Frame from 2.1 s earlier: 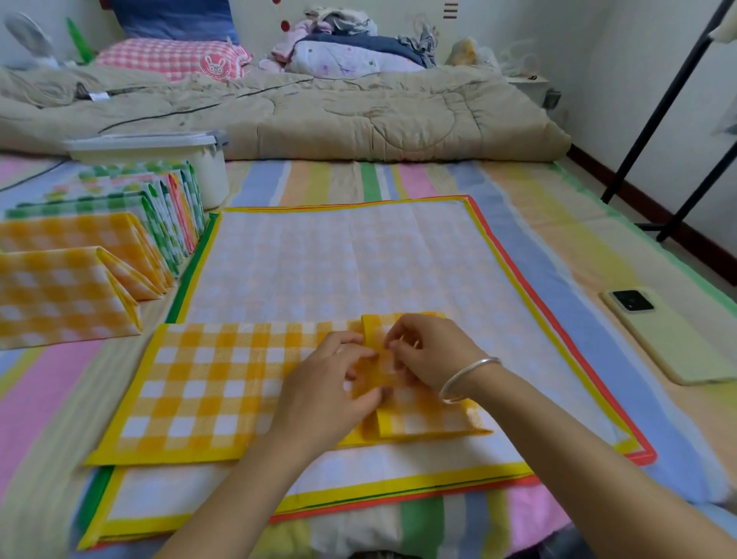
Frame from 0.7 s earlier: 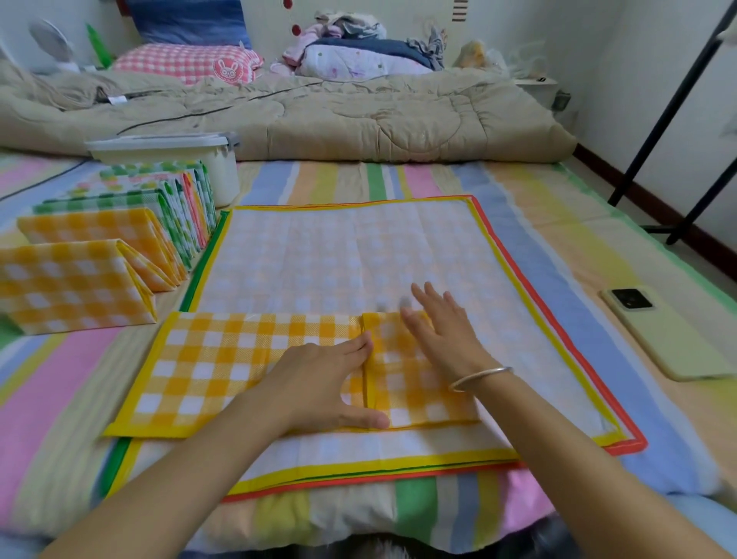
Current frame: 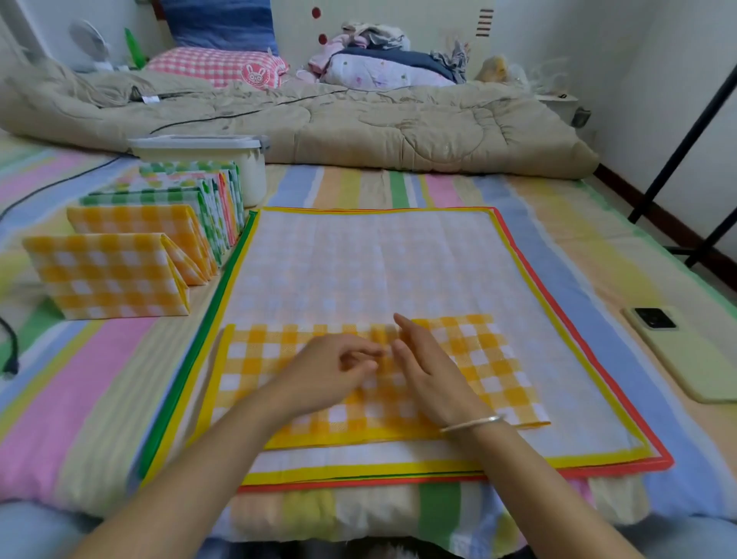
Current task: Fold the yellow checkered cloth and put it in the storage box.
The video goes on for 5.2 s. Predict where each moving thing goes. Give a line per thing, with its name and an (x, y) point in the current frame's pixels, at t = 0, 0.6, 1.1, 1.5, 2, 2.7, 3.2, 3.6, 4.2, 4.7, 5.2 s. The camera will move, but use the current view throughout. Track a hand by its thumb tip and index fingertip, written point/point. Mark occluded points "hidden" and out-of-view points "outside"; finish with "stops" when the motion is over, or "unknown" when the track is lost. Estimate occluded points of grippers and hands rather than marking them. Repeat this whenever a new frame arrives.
yellow checkered cloth: (368, 383) (368, 378) (368, 376) (371, 375) (400, 378) (418, 372) (418, 374) (419, 372) (415, 374) (422, 371) (420, 366)
left hand: (371, 364)/(387, 352) (293, 339)/(279, 318) (259, 320)/(221, 341) (276, 354)/(249, 382) (394, 320)/(374, 354) (404, 370)/(394, 315) (426, 416)/(404, 322) (442, 402)/(409, 322) (442, 413)/(421, 325) (441, 419)/(426, 335) (437, 419)/(422, 331)
right hand: (393, 340)/(393, 314) (320, 395)/(327, 327) (329, 440)/(325, 332) (330, 441)/(323, 332) (393, 288)/(388, 302) (399, 317)/(407, 317) (430, 334)/(420, 310) (428, 366)/(423, 320) (428, 365)/(424, 320) (500, 363)/(526, 358) (435, 396)/(450, 386)

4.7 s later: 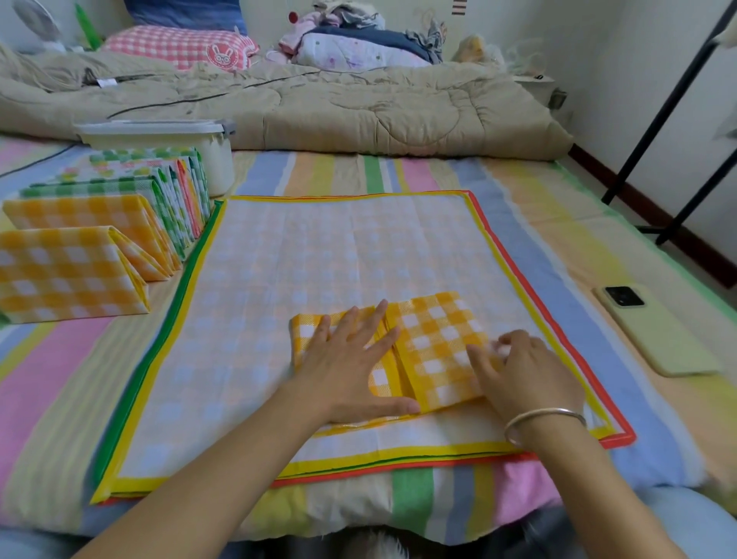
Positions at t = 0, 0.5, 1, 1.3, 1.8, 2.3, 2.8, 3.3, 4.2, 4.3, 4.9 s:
yellow checkered cloth: (396, 360) (393, 355) (383, 357) (379, 357) (349, 360) (343, 371) (344, 371) (348, 373) (355, 347) (349, 347) (118, 294)
left hand: (415, 407)/(400, 323) (411, 407)/(397, 319) (397, 391)/(390, 315) (394, 386)/(386, 313) (336, 288)/(354, 301) (355, 347)/(356, 298) (358, 358)/(353, 301) (352, 359)/(349, 305) (338, 318)/(305, 298) (303, 309)/(281, 288) (44, 289)/(28, 274)
right hand: (473, 348)/(500, 342) (409, 384)/(424, 374) (411, 372)/(412, 373) (396, 383)/(413, 380) (403, 392)/(382, 359) (382, 394)/(374, 370) (400, 428)/(388, 419) (361, 340)/(358, 303) (379, 362)/(405, 298) (385, 359)/(410, 288) (200, 305)/(203, 292)

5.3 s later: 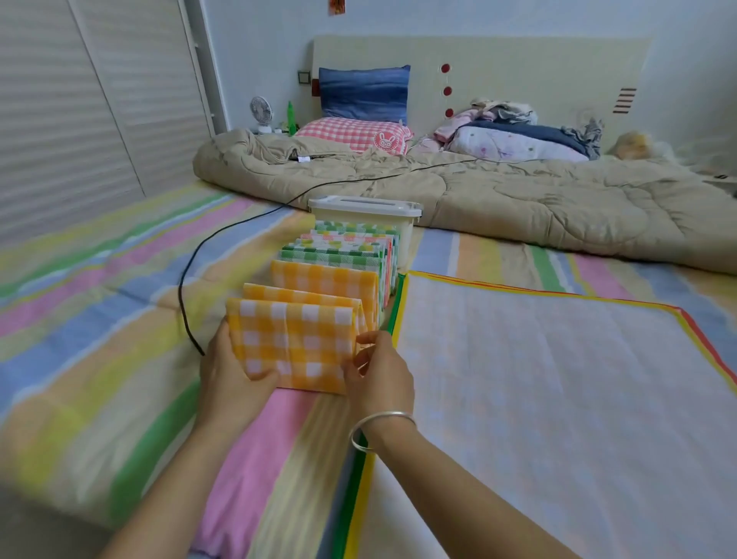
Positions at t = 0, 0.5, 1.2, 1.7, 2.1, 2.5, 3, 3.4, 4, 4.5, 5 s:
yellow checkered cloth: (293, 345) (322, 313) (295, 338) stops
yellow checkered cloth: (564, 409) (564, 409) (564, 409) (564, 409) (574, 425) (564, 425) (573, 446) (571, 449) (554, 402) (554, 405) (536, 408)
left hand: (278, 369)/(238, 317) (305, 333)/(274, 279) (288, 381)/(223, 319) (601, 557)/(591, 518) outside/(612, 556) outside outside (590, 428)/(577, 408) (536, 434)/(521, 394) (511, 448)/(500, 407) (534, 476)/(510, 416)
right hand: (347, 355)/(355, 336) (361, 322)/(380, 308) (346, 372)/(372, 329) (568, 521)/(582, 529) outside outside outside (671, 447)/(690, 458) (588, 379)/(584, 378) (535, 457)/(525, 422) (691, 498)/(715, 461)

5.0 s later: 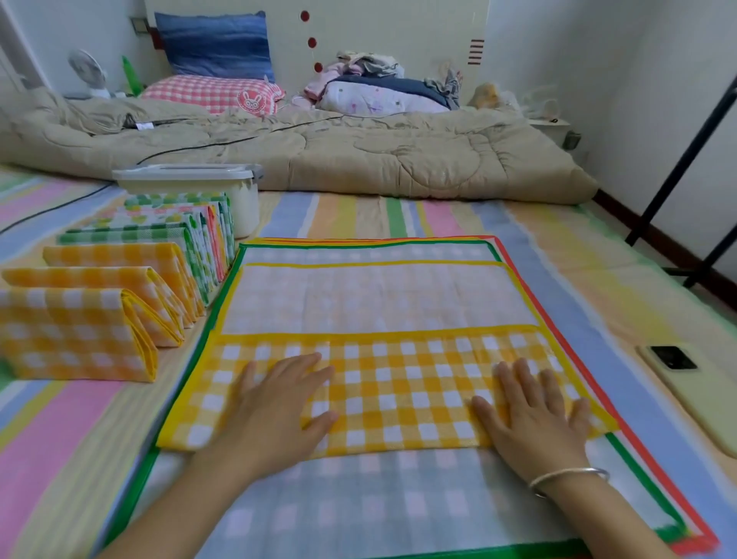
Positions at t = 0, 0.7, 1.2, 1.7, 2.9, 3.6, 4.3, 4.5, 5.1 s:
yellow checkered cloth: (380, 348) (380, 353) (379, 354) (385, 356) (392, 371) (403, 389) (396, 398) stops
left hand: (336, 411)/(336, 362) (332, 395)/(330, 337) (291, 405)/(302, 363) (295, 409)/(308, 362) (352, 398)/(363, 372) (362, 457)/(375, 451) (334, 498)/(334, 483) (349, 454)/(339, 431) (299, 427)/(288, 355)
right hand: (473, 392)/(498, 357) (480, 399)/(505, 363) (474, 404)/(501, 365) (469, 376)/(497, 371) (376, 269)/(376, 255) (391, 400)/(395, 389) (398, 496)/(389, 487) (397, 495)/(390, 488) (357, 408)/(364, 409)

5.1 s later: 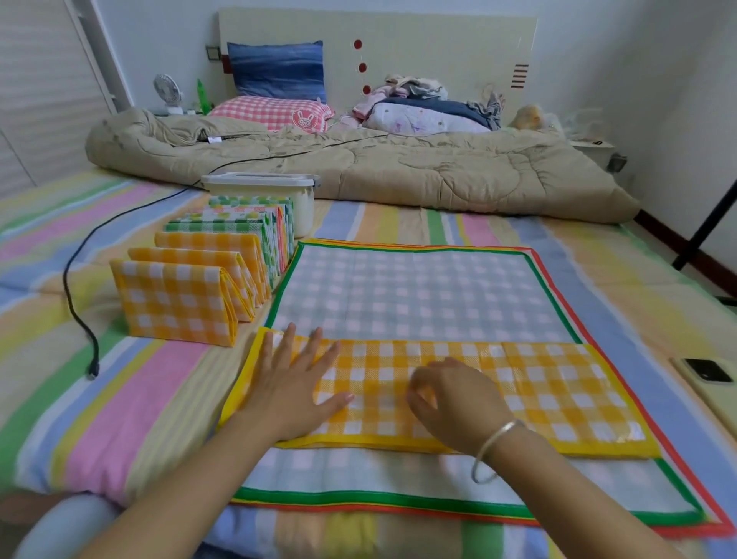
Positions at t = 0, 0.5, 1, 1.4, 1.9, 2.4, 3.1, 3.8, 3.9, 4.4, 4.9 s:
yellow checkered cloth: (432, 392) (427, 396) (424, 397) (415, 400) (409, 403) (407, 402) (407, 399) (359, 398) stops
left hand: (351, 393)/(340, 336) (352, 395)/(336, 337) (351, 390)/(329, 337) (436, 397)/(467, 352) (528, 417)/(503, 371) (530, 442)/(502, 374) (537, 446)/(504, 374) (422, 348)/(427, 336) (433, 360)/(432, 348) (425, 385)/(418, 362) (453, 362)/(430, 367)
right hand: (403, 380)/(407, 384) (492, 364)/(521, 341) (499, 365)/(526, 343) (540, 367)/(537, 345) (575, 362)/(564, 345) (561, 350)/(584, 357) (570, 345)/(576, 369) (470, 373)/(468, 346) (480, 386)/(466, 347) (464, 375)/(473, 339) (466, 378)/(475, 340)

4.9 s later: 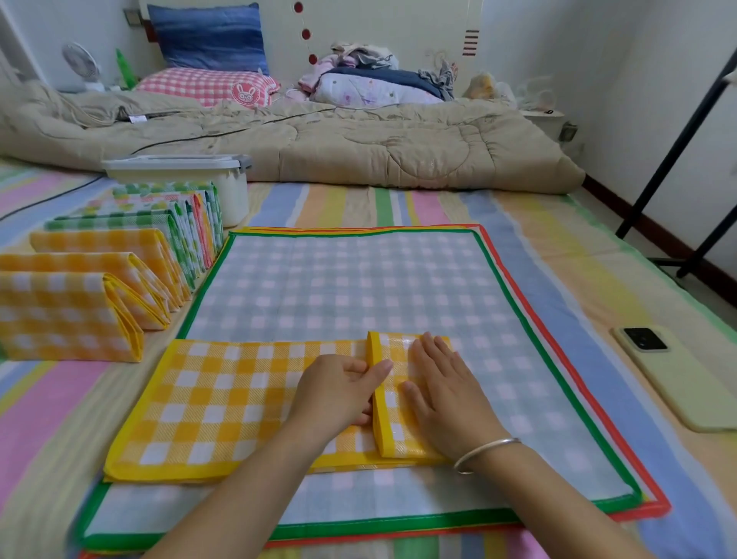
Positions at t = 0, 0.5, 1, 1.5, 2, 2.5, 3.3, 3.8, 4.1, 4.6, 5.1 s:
yellow checkered cloth: (290, 403) (296, 404) (298, 405) (310, 403) (313, 407) (311, 410) (358, 403) (369, 403) stops
left hand: (389, 357)/(368, 362) (404, 373)/(399, 313) (390, 452)/(382, 347) (228, 352)/(229, 334) (227, 339)/(216, 308) (200, 386)/(195, 406) (361, 366)/(336, 393) (359, 427)/(351, 344) (367, 451)/(358, 352) (381, 398)/(357, 352) (396, 436)/(371, 351)
right hand: (404, 372)/(415, 329) (403, 382)/(411, 361) (403, 387)/(412, 364) (381, 395)/(364, 354) (258, 451)/(261, 356) (256, 482)/(255, 355) (339, 337)/(351, 337) (354, 355)/(360, 345) (384, 375)/(386, 345) (378, 381)/(386, 366) (399, 356)/(405, 328)

